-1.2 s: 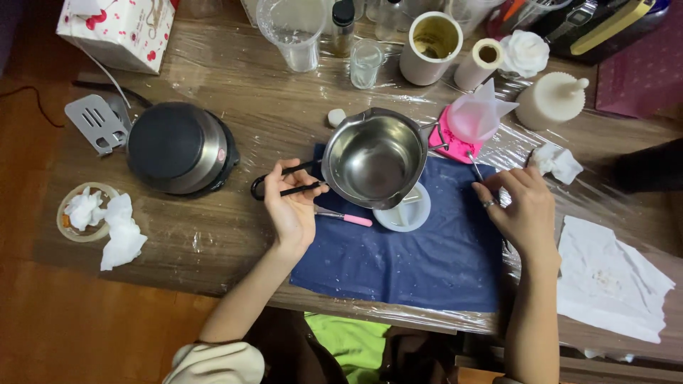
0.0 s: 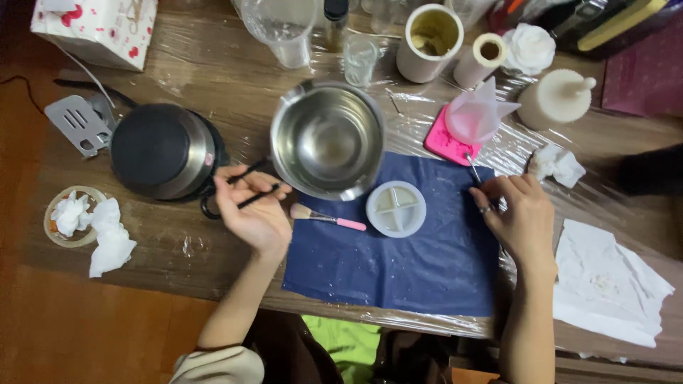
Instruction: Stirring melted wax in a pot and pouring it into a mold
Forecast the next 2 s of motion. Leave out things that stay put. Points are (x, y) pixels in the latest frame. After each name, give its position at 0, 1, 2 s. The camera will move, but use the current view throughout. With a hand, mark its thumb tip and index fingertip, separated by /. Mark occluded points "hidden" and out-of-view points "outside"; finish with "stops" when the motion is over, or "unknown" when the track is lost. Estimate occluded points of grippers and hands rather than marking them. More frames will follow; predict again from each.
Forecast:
left hand: (213, 183)/(239, 170) (227, 170)/(258, 158) (227, 173)/(257, 160)

